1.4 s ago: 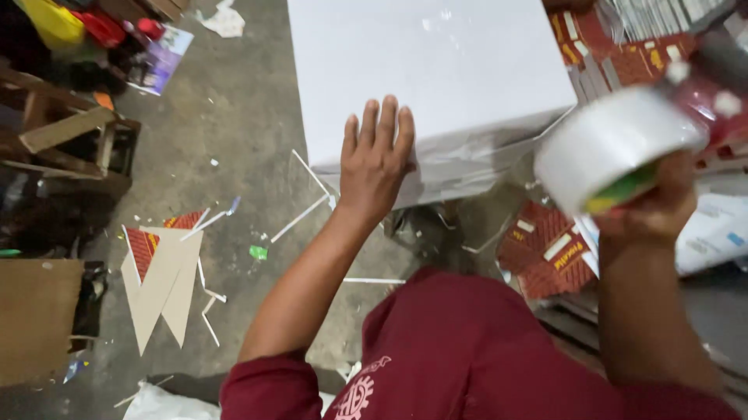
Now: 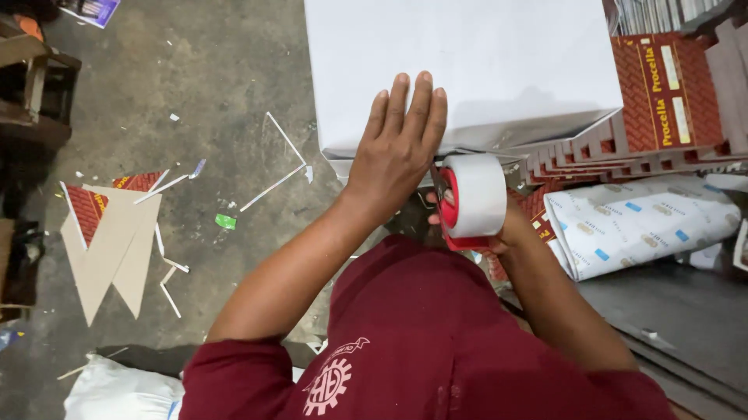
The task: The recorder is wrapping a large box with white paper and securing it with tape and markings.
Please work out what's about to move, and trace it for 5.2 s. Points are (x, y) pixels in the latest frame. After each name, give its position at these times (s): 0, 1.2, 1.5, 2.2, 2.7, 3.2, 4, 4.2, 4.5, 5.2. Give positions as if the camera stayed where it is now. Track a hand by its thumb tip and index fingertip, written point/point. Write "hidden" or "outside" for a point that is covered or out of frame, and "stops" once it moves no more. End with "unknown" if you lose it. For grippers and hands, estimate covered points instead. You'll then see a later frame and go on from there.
red tape dispenser with clear tape roll: (470, 198) (656, 82) (491, 206) (444, 270) (421, 273) (431, 238) (507, 217) (583, 183) (599, 151) (695, 104)
white wrapping paper around large box: (462, 70) (430, 59) (410, 7) (482, 36) (482, 36) (482, 36) (470, 113) (462, 102) (480, 85) (483, 39)
left hand: (421, 131)/(436, 88) (411, 131)/(457, 85) (452, 158)/(423, 35) (398, 242)/(397, 238) (365, 236)/(366, 233) (308, 178)/(309, 175) (306, 125)/(306, 97) (307, 124)/(304, 99) (342, 167)/(347, 166) (500, 108)/(508, 103)
right hand: (455, 191)/(444, 174) (503, 188)/(479, 139) (510, 224)/(496, 171) (459, 308)/(431, 214) (444, 338)/(405, 236) (420, 298)/(388, 234) (482, 266)/(459, 220) (553, 235)/(542, 175) (559, 202)/(560, 138) (647, 162)/(651, 99)

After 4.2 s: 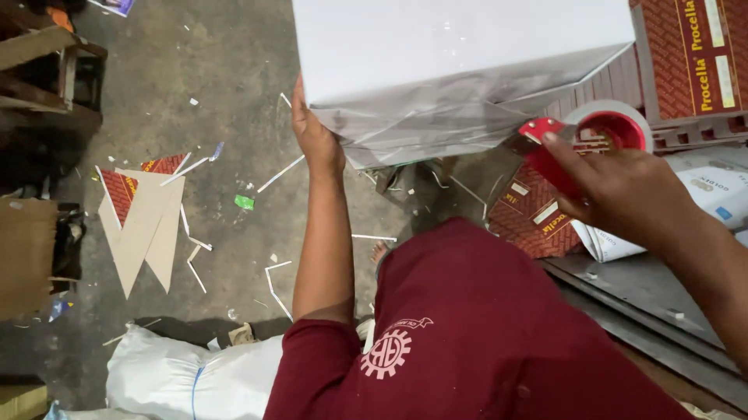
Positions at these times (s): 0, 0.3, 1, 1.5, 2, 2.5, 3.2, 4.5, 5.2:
red tape dispenser with clear tape roll: (584, 142) (610, 106) (723, 49) (676, 12) (631, 148) (641, 164) outside hidden hidden
white wrapping paper around large box: (462, 64) (480, 46) outside outside stops
left hand: (311, 92)/(308, 69) (344, 132)/(350, 133) (500, 69)/(509, 64) (575, 100)/(602, 62) (552, 115)/(588, 86) (392, 173)/(414, 149) (441, 45)/outside outside outside
right hand: (555, 199)/(542, 135) (561, 166)/(562, 98) (655, 125)/(658, 56) (610, 62)/(638, 8) (593, 173)/(644, 131) (602, 184)/(640, 156) outside (447, 49)/outside unknown

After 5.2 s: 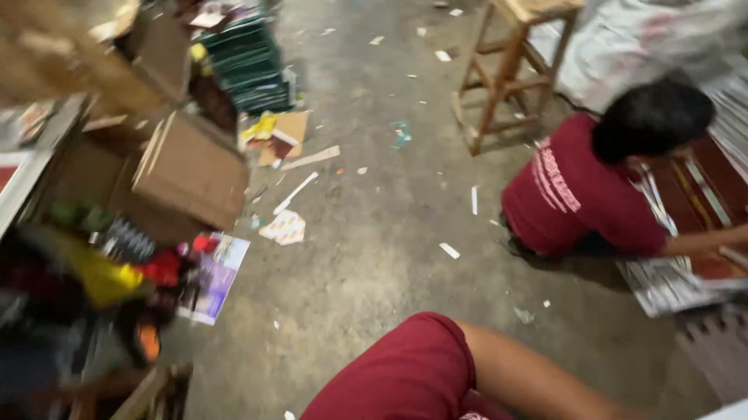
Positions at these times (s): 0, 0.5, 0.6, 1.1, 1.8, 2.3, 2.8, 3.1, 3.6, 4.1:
white wrapping paper around large box: (727, 412) outside outside outside outside outside outside outside outside outside
left hand: outside outside outside outside outside outside outside outside (727, 377)/(741, 395) outside

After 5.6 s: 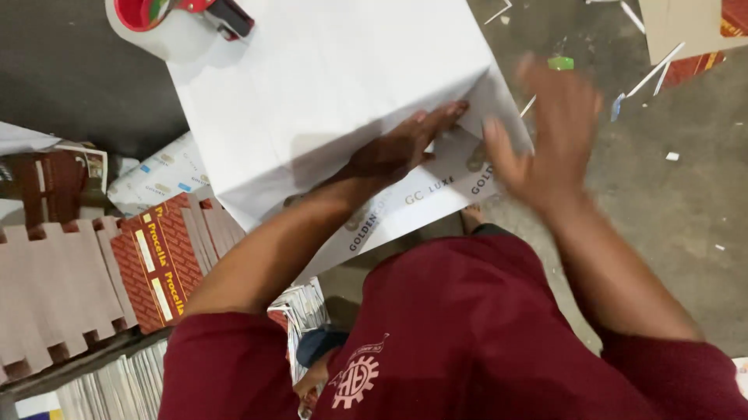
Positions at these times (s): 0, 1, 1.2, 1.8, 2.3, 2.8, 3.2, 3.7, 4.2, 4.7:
white wrapping paper around large box: (339, 111) (345, 112) (343, 115) (337, 118) (343, 114) (333, 121) (327, 125) (330, 127) (327, 110) (335, 102)
left hand: (429, 154)/(455, 119) (434, 151)/(443, 105) (433, 152)/(460, 107) (434, 149)/(455, 109) (456, 218)/(470, 186) (442, 207)/(449, 142) (411, 213)/(414, 154) (411, 196)/(414, 143) (331, 216)/(325, 213) (284, 223)/(288, 230)
right hand: (492, 120)/(522, 73) (493, 70)/(502, 80) (494, 133)/(506, 147) (457, 173)/(463, 167) (416, 162)/(427, 155) (444, 223)/(442, 215) (452, 130)/(445, 143) (433, 212)/(436, 218) (391, 162)/(369, 145) (378, 175)/(357, 153)

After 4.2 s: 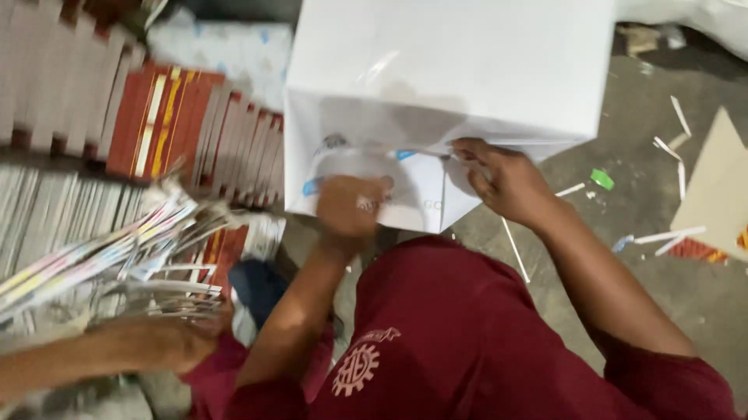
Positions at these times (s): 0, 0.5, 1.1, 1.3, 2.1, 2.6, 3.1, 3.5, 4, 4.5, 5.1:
white wrapping paper around large box: (444, 87) (455, 85) (457, 90) (467, 90) (472, 91) (468, 89) (452, 86) (464, 98) (473, 104) (475, 105) (493, 106)
left hand: (382, 185)/(380, 180) (337, 165)/(336, 172) (394, 154)/(387, 149) (378, 163)/(386, 145) (366, 149)/(359, 153) (389, 146)/(400, 162) (390, 154)/(401, 167) (400, 141)/(412, 137) (408, 142)/(420, 141) (417, 166)/(426, 167) (467, 141)/(502, 51)
right hand: (468, 172)/(458, 144) (448, 177)/(443, 144) (432, 172)/(394, 145) (443, 172)/(388, 146) (433, 169)/(394, 132) (441, 172)/(407, 133) (450, 162)/(430, 128) (523, 194)/(512, 183) (487, 179)/(509, 169) (513, 167)/(519, 172) (533, 161)/(538, 162)

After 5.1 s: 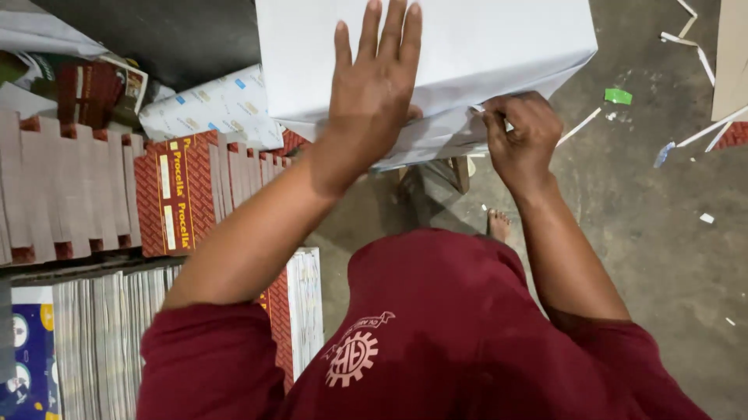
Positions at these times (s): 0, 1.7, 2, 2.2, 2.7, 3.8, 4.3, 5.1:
red tape dispenser with clear tape roll: hidden outside (552, 83) (582, 211) (451, 206) (463, 101) (626, 120) (394, 271)
white wrapping paper around large box: (427, 70) (404, 10) (420, 44) (422, 61) (415, 66) (399, 44) (404, 67) (397, 104)
left hand: (415, 114)/(413, 12) (392, 90)/(396, 50) (394, 79)/(405, 40) (397, 83)/(409, 43) (390, 80)/(399, 37) (399, 87)/(395, 31) (388, 98)/(432, 51) (364, 249)/(370, 246)
right hand: (488, 111)/(492, 110) outside unknown

